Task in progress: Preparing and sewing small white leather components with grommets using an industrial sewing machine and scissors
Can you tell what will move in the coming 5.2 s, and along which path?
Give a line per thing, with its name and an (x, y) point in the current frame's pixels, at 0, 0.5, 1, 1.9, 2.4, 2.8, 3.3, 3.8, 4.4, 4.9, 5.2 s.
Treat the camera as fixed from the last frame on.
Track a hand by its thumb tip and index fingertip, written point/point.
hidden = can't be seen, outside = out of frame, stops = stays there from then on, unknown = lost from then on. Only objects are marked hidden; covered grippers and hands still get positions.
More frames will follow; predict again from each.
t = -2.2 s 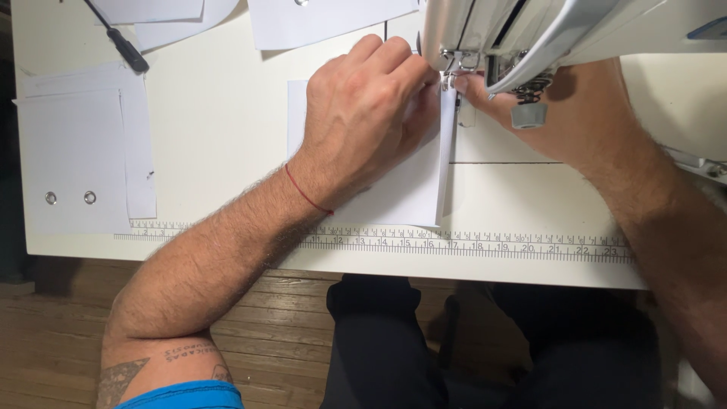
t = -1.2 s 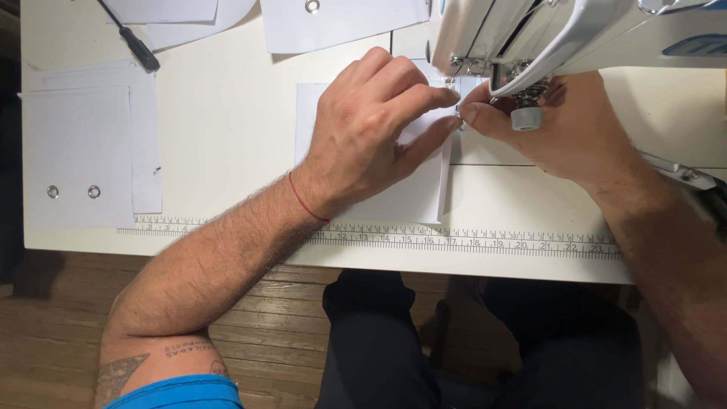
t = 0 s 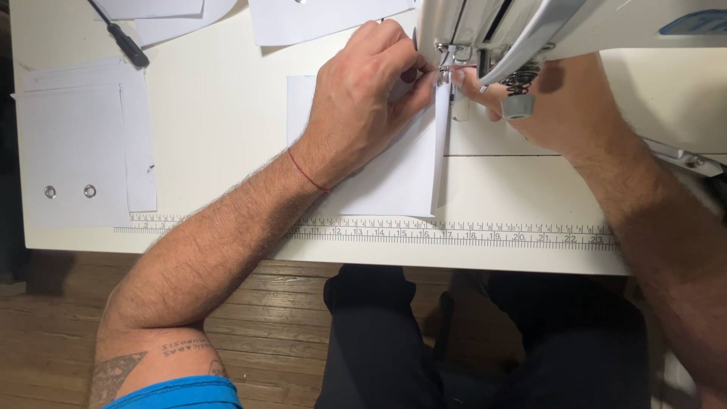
thin white sewing thread: (443, 69) (442, 69) (443, 72) (445, 67) (447, 67) (444, 67) (445, 91) (450, 93) (453, 81) (442, 69) (447, 65)
left hand: (432, 70)/(408, 77) (430, 72)/(413, 76) (436, 78)/(414, 78) (436, 75)/(416, 76) (437, 76)/(420, 78) (433, 73)/(418, 76) (435, 92)/(424, 93) (444, 95)/(428, 96) (441, 103)/(438, 78) (430, 72)/(419, 77) (442, 68)/(419, 71)
right hand: (466, 66)/(483, 92) (465, 71)/(477, 88) (469, 76)/(471, 82) (476, 71)/(472, 80) (472, 72)/(472, 85) (476, 71)/(479, 85) (455, 92)/(465, 90) (466, 81)/(483, 84) (457, 88)/(472, 96) (482, 79)/(520, 109) (457, 69)/(481, 89)

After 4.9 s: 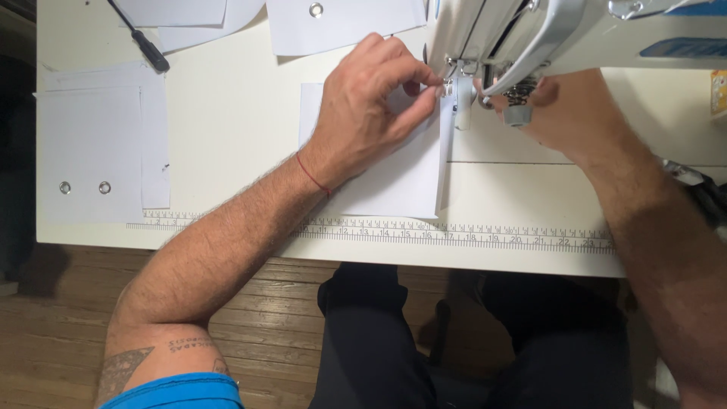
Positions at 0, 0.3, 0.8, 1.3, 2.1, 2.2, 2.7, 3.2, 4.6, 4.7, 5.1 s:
right hand: (481, 93)/(516, 122) (459, 83)/(480, 102) (490, 104)/(476, 99) (504, 113)/(487, 103) (468, 89)/(483, 104) (469, 86)/(478, 101) (464, 85)/(469, 93) (460, 80)/(491, 115) (465, 81)/(497, 104) (467, 83)/(489, 100) (467, 85)/(497, 97)

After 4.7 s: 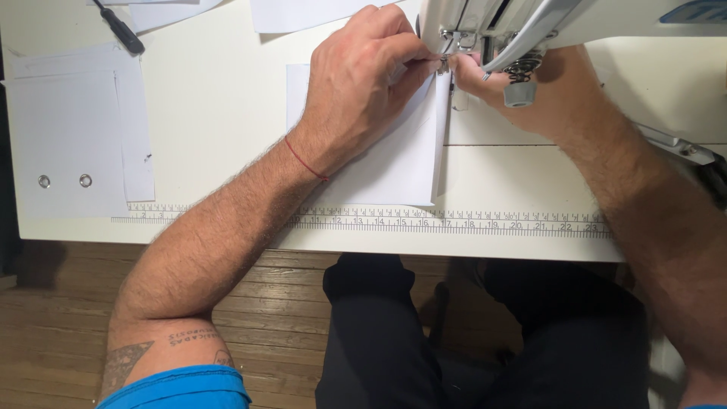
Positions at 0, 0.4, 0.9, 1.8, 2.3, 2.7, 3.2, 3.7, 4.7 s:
left hand: (433, 55)/(411, 67) (434, 50)/(413, 70) (434, 52)/(417, 70) (430, 61)/(417, 69) (434, 54)/(423, 66) (429, 57)/(420, 61) stops
right hand: (465, 59)/(488, 77) (464, 62)/(497, 74) (454, 62)/(485, 68) (460, 66)/(501, 79) (464, 59)/(473, 65) (462, 59)/(475, 58) (463, 62)/(478, 65) (461, 62)/(479, 66) (457, 65)/(484, 78)

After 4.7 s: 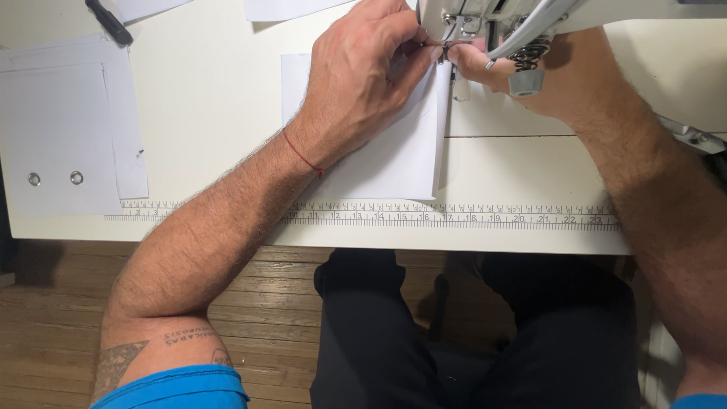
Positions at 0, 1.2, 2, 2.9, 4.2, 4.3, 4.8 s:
left hand: (431, 44)/(422, 49) (429, 47)/(417, 50) (433, 45)/(432, 46) (429, 46)/(427, 49) (430, 46)/(433, 37) (431, 45)/(434, 39) (428, 48)/(426, 48)
right hand: (461, 53)/(488, 66) (460, 52)/(497, 66) (462, 43)/(489, 56) (462, 43)/(490, 54) (462, 45)/(482, 38) (461, 47)/(489, 50) (461, 49)/(482, 55)

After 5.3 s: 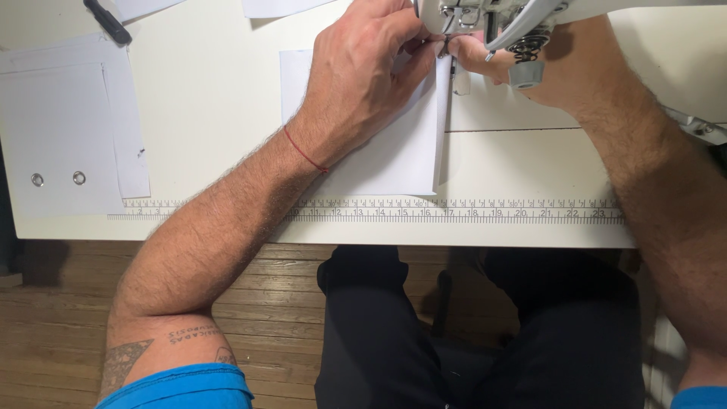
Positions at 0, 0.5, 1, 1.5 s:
left hand: (429, 43)/(429, 39) (430, 39)/(425, 43) (433, 33)/(424, 48) (443, 29)/(423, 50)

